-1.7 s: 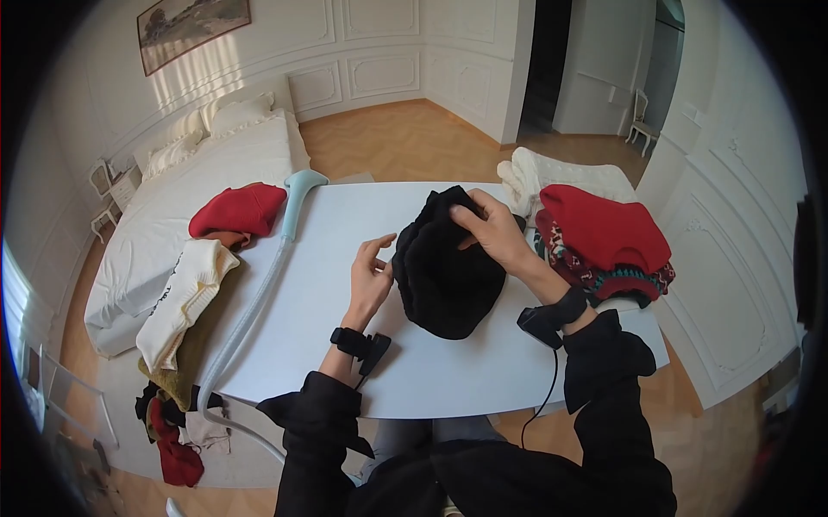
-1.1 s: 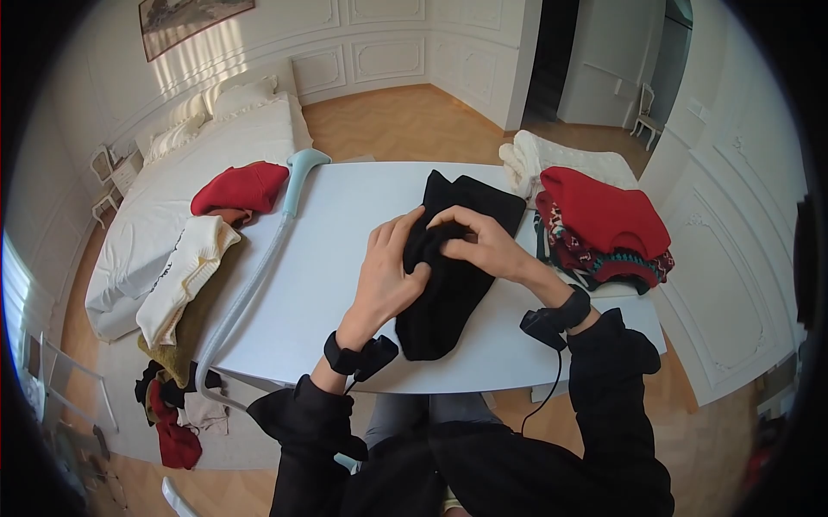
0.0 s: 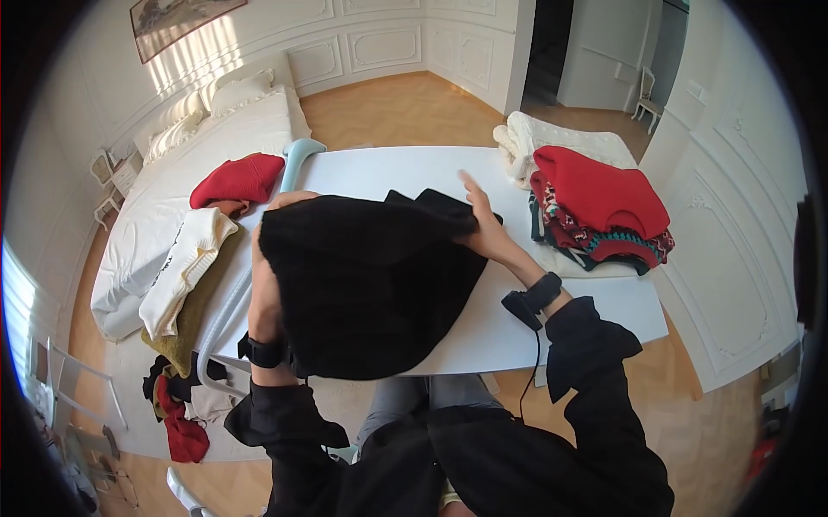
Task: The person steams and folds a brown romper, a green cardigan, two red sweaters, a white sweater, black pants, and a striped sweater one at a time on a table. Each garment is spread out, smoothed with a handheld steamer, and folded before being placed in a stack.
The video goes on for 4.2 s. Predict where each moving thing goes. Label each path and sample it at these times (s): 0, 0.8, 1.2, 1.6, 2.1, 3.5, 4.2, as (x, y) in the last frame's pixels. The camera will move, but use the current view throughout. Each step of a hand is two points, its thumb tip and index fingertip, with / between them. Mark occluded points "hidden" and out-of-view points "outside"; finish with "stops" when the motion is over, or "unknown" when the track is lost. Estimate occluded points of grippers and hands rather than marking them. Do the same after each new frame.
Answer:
black pants: (375, 278) (409, 243) (411, 252) (404, 250) (401, 250) (401, 252) (395, 248)
left hand: (310, 223)/(316, 198) (271, 150)/(269, 132) (396, 277)/(404, 245) (366, 265)/(390, 241) (350, 241)/(377, 226) (351, 236)/(370, 227) (362, 225)/(361, 206)
right hand: (457, 230)/(465, 175) (503, 173)/(513, 151) (505, 227)/(495, 199) (508, 232)/(500, 230) (489, 247)/(488, 241) (521, 257)/(527, 245) (401, 205)/(400, 188)

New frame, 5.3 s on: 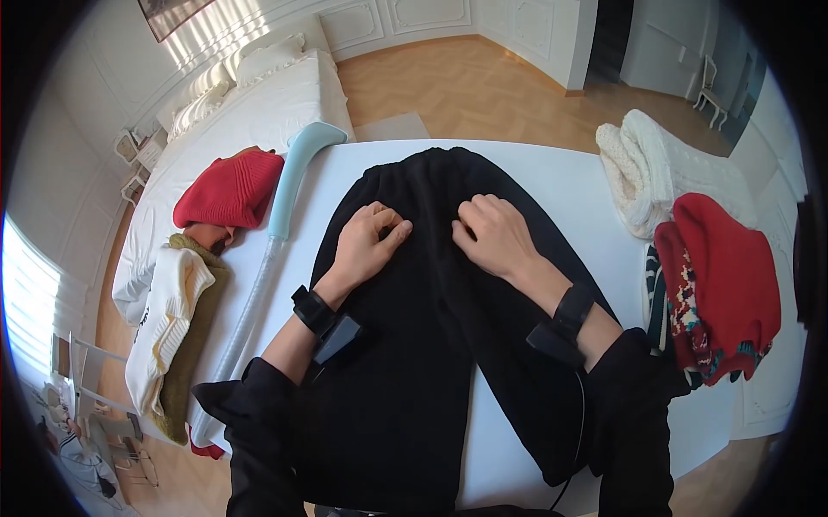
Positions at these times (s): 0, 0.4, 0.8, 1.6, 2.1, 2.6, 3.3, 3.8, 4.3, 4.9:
left hand: (409, 227)/(398, 231) (409, 232)/(400, 232) (413, 240)/(419, 212) (421, 244)/(415, 204) (422, 247)/(413, 202) unknown
right hand: (461, 224)/(471, 226) (462, 219)/(485, 226) (494, 205)/(527, 212) (433, 258)/(422, 220) (462, 234)/(458, 191) (500, 205)/(504, 168) (438, 253)/(429, 212) (472, 218)/(472, 178) unknown

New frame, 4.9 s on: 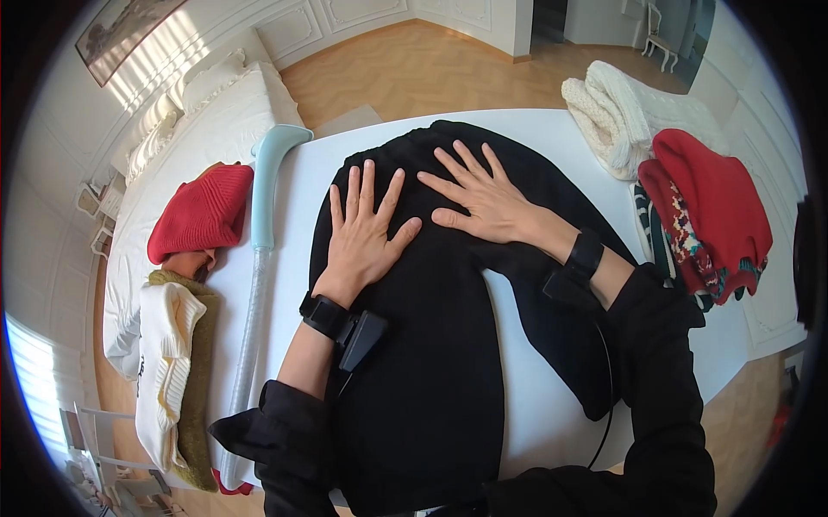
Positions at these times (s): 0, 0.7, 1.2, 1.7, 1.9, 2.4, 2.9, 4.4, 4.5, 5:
light blue handheld steamer: (269, 164) (269, 164) (269, 164) (269, 164) (269, 164) (269, 164) (268, 158) (379, 244) (380, 281) (348, 468)
left hand: (419, 224)/(401, 172) (420, 224)/(410, 182) (429, 299)/(413, 251) (435, 336)/(416, 282) (433, 347)/(420, 295) (296, 253)/(269, 213) (274, 200)/(253, 189) (366, 362)/(331, 315) (364, 411)/(325, 361) outside
right hand: (435, 224)/(425, 175) (442, 205)/(442, 161) (528, 249)/(514, 198) (613, 382)/(610, 321) (625, 393)/(618, 332) (544, 245)/(539, 198) (548, 245)/(539, 210) unknown

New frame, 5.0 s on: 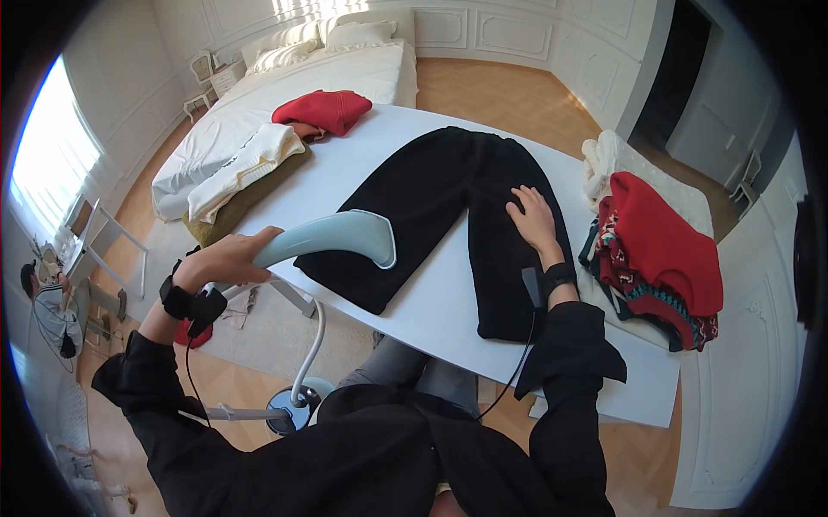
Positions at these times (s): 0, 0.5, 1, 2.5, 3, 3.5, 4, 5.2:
light blue handheld steamer: (334, 234) (307, 258) (363, 198) (425, 161) (497, 224) (514, 173) (509, 142) (489, 231)
left hand: (263, 276)/(279, 237) (237, 301)/(250, 264) (304, 239)/(313, 210) (386, 193)/(382, 176) (441, 257)/(442, 231) (483, 205)/(475, 185) (490, 173)/(482, 157) (425, 266)/(431, 235)
right hand: (509, 206)/(515, 190) (510, 205)/(515, 189) (510, 205)/(515, 189) (521, 216)/(525, 199) (542, 273)/(550, 271) (542, 257)/(553, 267) (543, 255)/(552, 266) (572, 241)/(565, 248)

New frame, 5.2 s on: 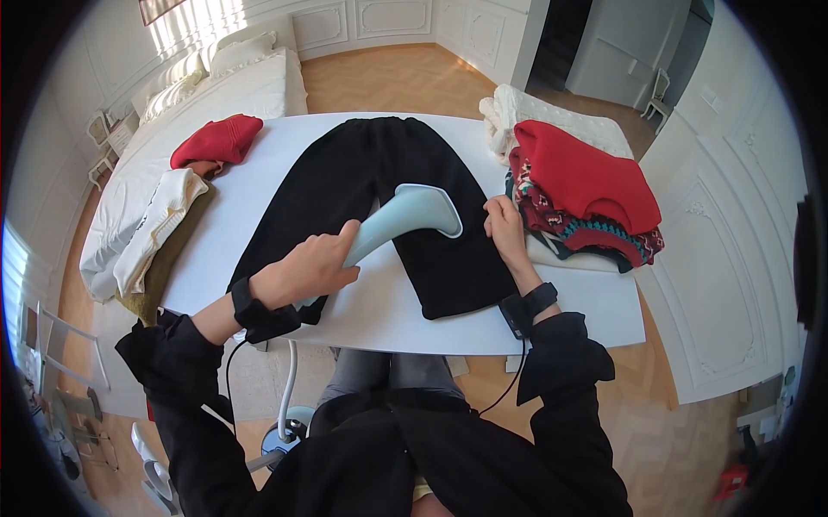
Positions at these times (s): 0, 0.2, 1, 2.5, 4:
light blue handheld steamer: (404, 216) (413, 243) (396, 210) (289, 119) (272, 122)
left hand: (352, 269)/(348, 238) (344, 298)/(347, 261) (347, 266)/(344, 239) (277, 157)/(266, 151) (321, 195)/(325, 169)

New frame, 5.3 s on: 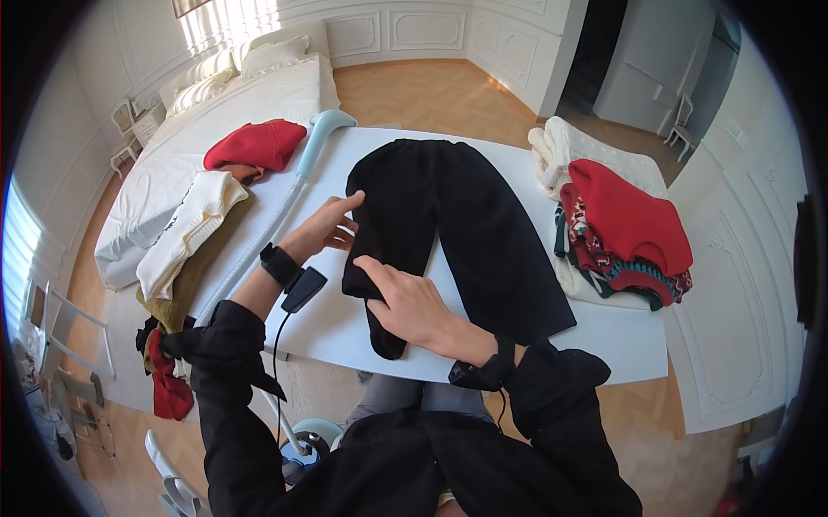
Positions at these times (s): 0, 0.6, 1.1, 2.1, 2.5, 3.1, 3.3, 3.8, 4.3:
black pants: (433, 239) (492, 241) (443, 250) (412, 242) (410, 240) (403, 250) stops
left hand: (361, 191)/(358, 214) (518, 276)/(533, 250) (409, 286)/(440, 289) (335, 284)/(356, 269) (296, 239)/(318, 221) (295, 292)/(308, 282) (288, 277)/(294, 263) (289, 287)/(297, 275) (284, 277)/(298, 267)
right hand: (375, 299)/(364, 257) (558, 310)/(561, 298) (504, 349)/(493, 351) (525, 221)/(523, 196) (534, 187)/(534, 174) (534, 252)/(532, 236) (543, 237)/(550, 226) (553, 191)/(528, 203) (525, 206)/(521, 204)

